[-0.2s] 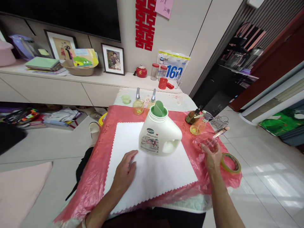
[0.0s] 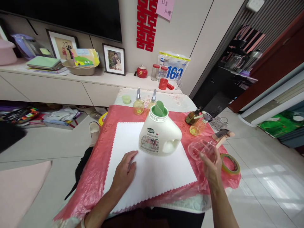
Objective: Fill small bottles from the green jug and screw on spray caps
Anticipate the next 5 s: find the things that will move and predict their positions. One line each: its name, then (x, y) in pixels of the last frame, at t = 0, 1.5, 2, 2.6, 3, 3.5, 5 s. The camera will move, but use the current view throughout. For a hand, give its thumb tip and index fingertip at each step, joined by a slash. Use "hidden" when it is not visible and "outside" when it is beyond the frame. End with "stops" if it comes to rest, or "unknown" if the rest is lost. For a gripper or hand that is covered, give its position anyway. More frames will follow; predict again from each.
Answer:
clear pink bottle: (200, 150) (104, 221) (139, 193) (194, 138) (186, 115) (183, 109) (183, 102)
grey spray head with pink collar: (223, 136) (124, 171) (89, 151) (107, 146) stops
left hand: (135, 163)/(138, 153) (146, 195)/(150, 169) (121, 156)/(123, 147) (123, 150)/(127, 146) stops

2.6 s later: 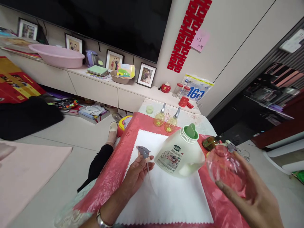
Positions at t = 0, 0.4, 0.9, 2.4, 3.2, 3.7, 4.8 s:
clear pink bottle: (226, 170) (219, 143) (215, 136) (215, 129) (215, 124) (216, 121) (214, 180)
right hand: (221, 177)/(233, 153) (217, 148)/(223, 127) (218, 141)/(215, 125) (225, 134)/(214, 120) (222, 132)/(209, 120) (224, 130)/(207, 120) (211, 196)/(213, 162)

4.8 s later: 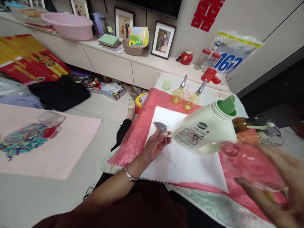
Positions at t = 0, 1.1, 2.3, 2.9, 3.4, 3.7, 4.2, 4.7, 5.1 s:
clear pink bottle: (252, 165) (191, 173) (186, 171) (188, 181) (182, 164) stops
grey spray head with pink collar: (161, 129) (165, 131) (176, 141) (177, 142) (165, 134) (166, 133) (165, 132) (164, 132) (168, 133)
left hand: (166, 134)/(166, 130) (170, 137)/(171, 132) (181, 151)/(183, 145) (181, 155)/(186, 148) (170, 139)/(171, 136) (171, 139)/(174, 136) (172, 140)/(173, 135) (170, 139)/(172, 134) (172, 143)/(175, 137)
right hand: (242, 180)/(255, 146) (190, 179)/(195, 159) (184, 178)/(196, 160) (200, 176)/(187, 167) (196, 178)/(199, 158) (182, 183)/(197, 159) (186, 179)/(194, 159) (186, 177)/(194, 160) (196, 174)/(182, 166)

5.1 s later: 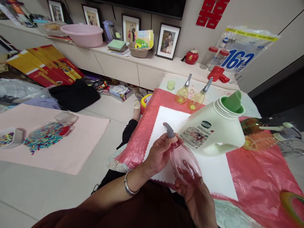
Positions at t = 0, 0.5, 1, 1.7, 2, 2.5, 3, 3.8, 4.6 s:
clear pink bottle: (184, 163) (181, 164) (180, 165) (183, 166) (180, 167) (181, 166) (179, 166) stops
right hand: (199, 174)/(185, 166) (196, 184)/(176, 184) (193, 176)/(183, 161) (201, 172)/(179, 167) (194, 170)/(174, 167) (201, 173)/(174, 171) (196, 174)/(173, 174) (197, 179)/(179, 163) (194, 170)/(169, 170)

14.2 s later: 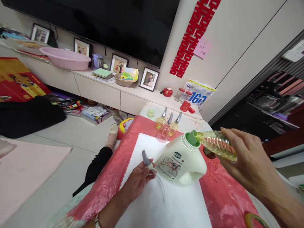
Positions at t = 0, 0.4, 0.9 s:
right hand: (226, 150)/(223, 131) (230, 148)/(223, 129) (232, 144)/(223, 126)

